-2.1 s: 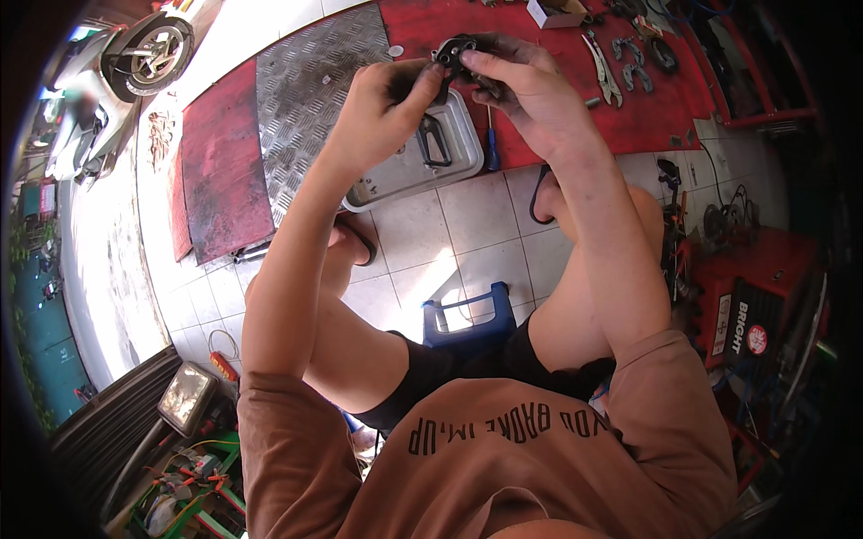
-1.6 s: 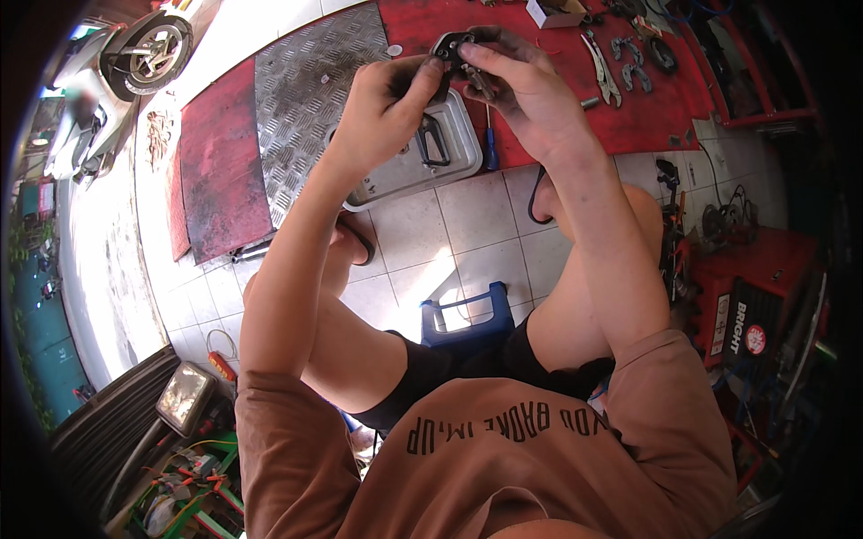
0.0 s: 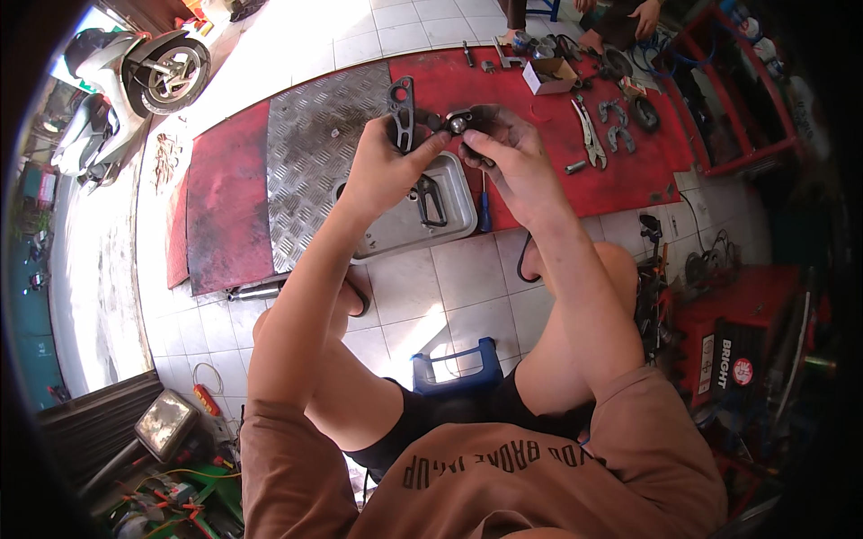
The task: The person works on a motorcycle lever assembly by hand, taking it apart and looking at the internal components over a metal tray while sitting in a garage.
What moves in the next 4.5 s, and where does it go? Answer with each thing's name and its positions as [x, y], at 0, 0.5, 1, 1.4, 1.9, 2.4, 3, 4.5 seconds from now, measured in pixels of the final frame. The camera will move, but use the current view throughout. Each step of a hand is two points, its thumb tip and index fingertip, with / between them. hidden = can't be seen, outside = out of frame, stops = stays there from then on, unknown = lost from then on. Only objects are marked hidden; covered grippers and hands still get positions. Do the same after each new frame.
black slotted brake lever: [405, 127] [412, 119] [444, 147] [445, 145] [436, 160] [425, 156] [410, 164] [489, 102]
brake master cylinder body with metal fitting: [465, 132] [473, 129] [479, 142] [479, 143] [482, 138] [487, 127] [471, 138] [466, 135]
left hand: [445, 138]/[434, 134] [424, 110]/[424, 149] [467, 160]/[431, 174] [466, 157]/[432, 174] [448, 130]/[438, 150] [432, 139]/[436, 152] [428, 148]/[421, 162] [415, 116]/[431, 124]
right hand: [468, 134]/[465, 120] [474, 129]/[472, 120] [475, 134]/[468, 122] [472, 127]/[468, 122] [481, 118]/[476, 115] [476, 122]/[478, 114] [469, 138]/[466, 126] [485, 118]/[470, 122]

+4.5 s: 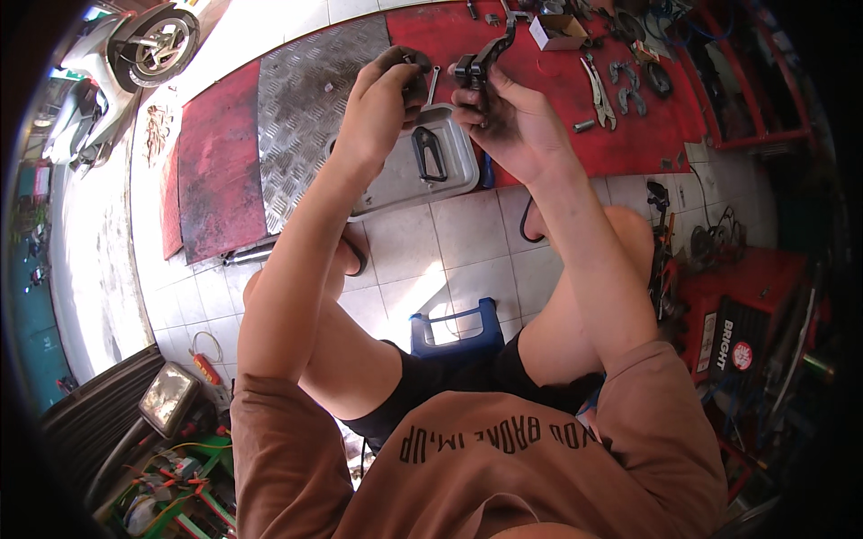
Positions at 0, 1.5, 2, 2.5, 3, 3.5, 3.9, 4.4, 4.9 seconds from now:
black slotted brake lever: [498, 46] [492, 49] [504, 53] [513, 52] [511, 51] [506, 51] [507, 49] [502, 52] [482, 57]
brake master cylinder body with metal fitting: [471, 81] [466, 97] [470, 101] [474, 101] [470, 98] [459, 87] [459, 82] [451, 84] [434, 94]
left hand: [413, 59]/[431, 68] [432, 62]/[440, 90] [443, 56]/[454, 62] [461, 81]/[455, 66] [463, 91]/[443, 70] [460, 98]/[437, 74] [457, 103]/[438, 75] [437, 98]/[427, 72] [420, 88]/[409, 80]
right hand: [492, 63]/[475, 67] [460, 82]/[461, 66] [468, 80]/[467, 73] [470, 76]/[471, 71] [467, 74]/[468, 70] [462, 75]/[460, 63] [460, 79]/[464, 46] [447, 82]/[453, 47] [442, 88]/[436, 77]

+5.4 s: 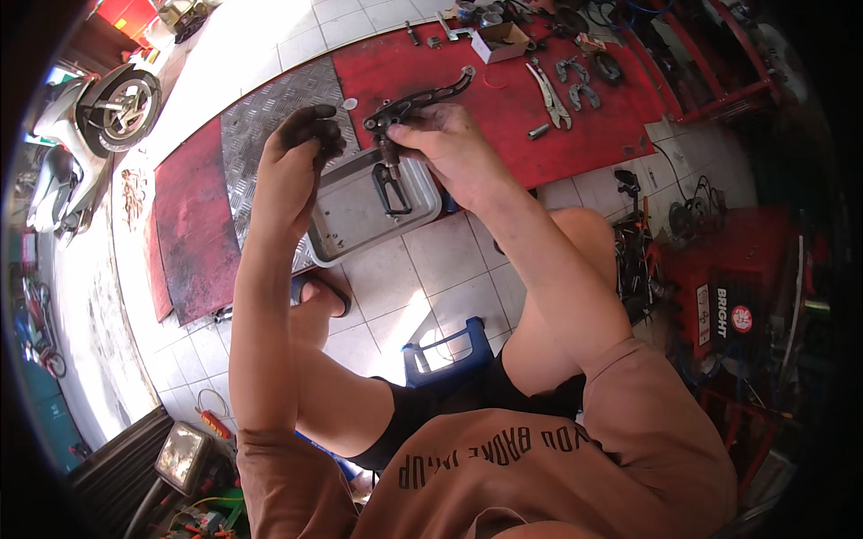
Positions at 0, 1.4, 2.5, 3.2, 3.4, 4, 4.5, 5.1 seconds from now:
black slotted brake lever: [425, 97] [414, 105] [409, 105] [403, 103] [398, 92] [405, 85] [388, 85] [370, 80]
brake master cylinder body with metal fitting: [386, 137] [384, 151] [389, 160] [380, 156] [380, 143] [397, 136] [399, 131] [393, 122]
left hand: [321, 139]/[331, 108] [346, 125]/[349, 119] [374, 151]/[371, 131] [363, 152]/[357, 128] [362, 140]/[358, 120] [375, 143]/[366, 120] [389, 140]/[378, 121] [368, 135]/[372, 122]
right hand: [390, 130]/[385, 119] [387, 144]/[380, 130] [382, 151]/[384, 137] [381, 148]/[372, 129] [382, 136]/[376, 119] [391, 126]/[387, 110] [395, 120]/[402, 106] [384, 123]/[386, 103]

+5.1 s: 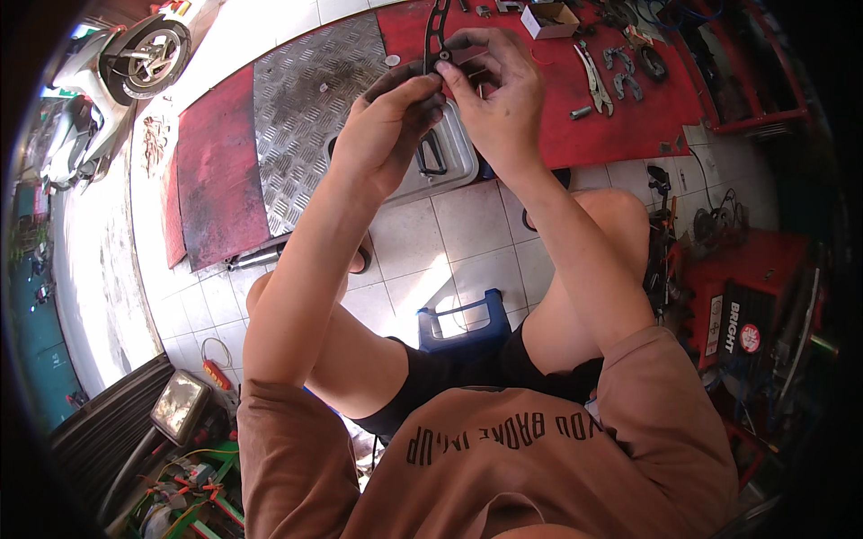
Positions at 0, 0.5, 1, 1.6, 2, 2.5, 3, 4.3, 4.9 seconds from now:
black slotted brake lever: [437, 24] [420, 53] [402, 79] [402, 86] [386, 113] hidden hidden [432, 46] [429, 48]
brake master cylinder body with metal fitting: [456, 70] [439, 76] [442, 72] [457, 87] [469, 107] hidden hidden [471, 71] [462, 75]
left hand: [429, 78]/[432, 67] [398, 66]/[413, 67] [412, 73]/[399, 55] [424, 75]/[417, 87] [392, 67]/[397, 79] [343, 176]/[346, 167] [351, 189]/[354, 183] [417, 75]/[416, 56] [426, 71]/[438, 52]
right hand: [446, 69]/[453, 48] [437, 84]/[429, 49] [435, 73]/[437, 59] [445, 79]/[442, 70] [442, 67]/[446, 66] [507, 28]/[496, 30] [520, 32]/[505, 32] [476, 57]/[477, 47] [463, 67]/[473, 52]

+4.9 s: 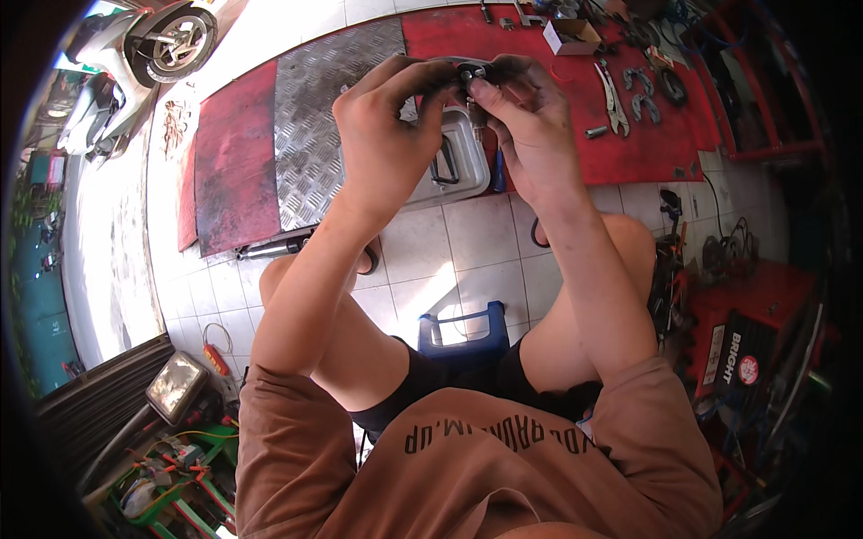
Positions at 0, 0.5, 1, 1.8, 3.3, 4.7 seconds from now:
black slotted brake lever: [445, 63] [447, 72] [435, 80] hidden [459, 51] [404, 63]
brake master cylinder body with metal fitting: [476, 92] [480, 100] [469, 99] [470, 90] [500, 74] [437, 89]
left hand: [441, 86]/[453, 69] [451, 93]/[456, 76] [444, 89]/[456, 71] [392, 125]/[390, 121] [417, 79]/[419, 73] [406, 84]/[402, 67]
right hand: [477, 84]/[488, 69] [482, 83]/[485, 73] [479, 84]/[483, 76] [484, 52]/[480, 46] [508, 62]/[510, 56] [434, 80]/[452, 71]

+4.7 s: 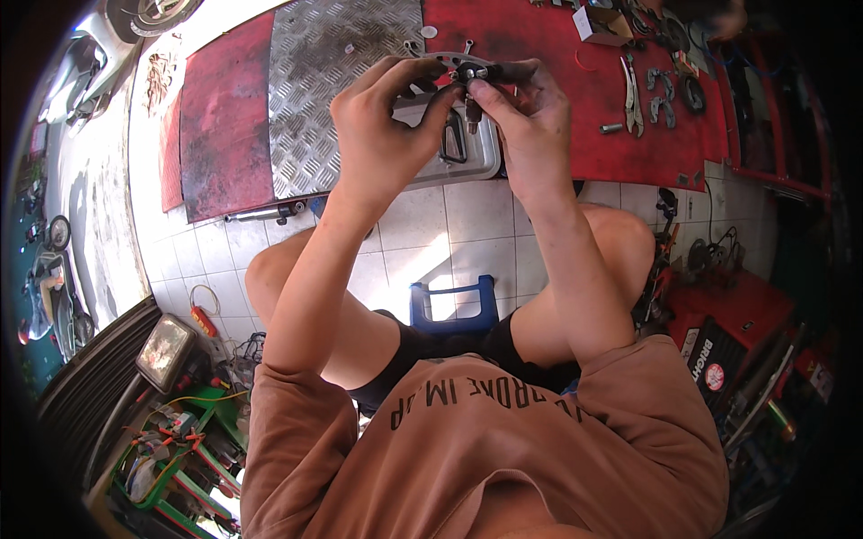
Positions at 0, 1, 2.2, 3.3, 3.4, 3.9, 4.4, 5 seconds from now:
black slotted brake lever: [442, 58] [434, 59] hidden [525, 39] [523, 40] [539, 38] [555, 36] [482, 41]
brake master cylinder body with metal fitting: [475, 92] [479, 94] [503, 75] [556, 79] [553, 78] [559, 70] [579, 75] [519, 78]
left hand: [442, 84]/[441, 65] [448, 87]/[456, 72] [425, 71]/[421, 55] [362, 171]/[359, 170] [372, 171]/[369, 163] [404, 148]/[396, 139] [407, 114]/[394, 114] [485, 71]/[481, 55]
right hand: [474, 83]/[494, 73] [484, 90]/[497, 79] [515, 70]/[522, 57] [571, 69]/[570, 59] [568, 70]/[568, 61] [578, 57]/[580, 44] [600, 69]/[596, 59] [531, 73]/[539, 62]

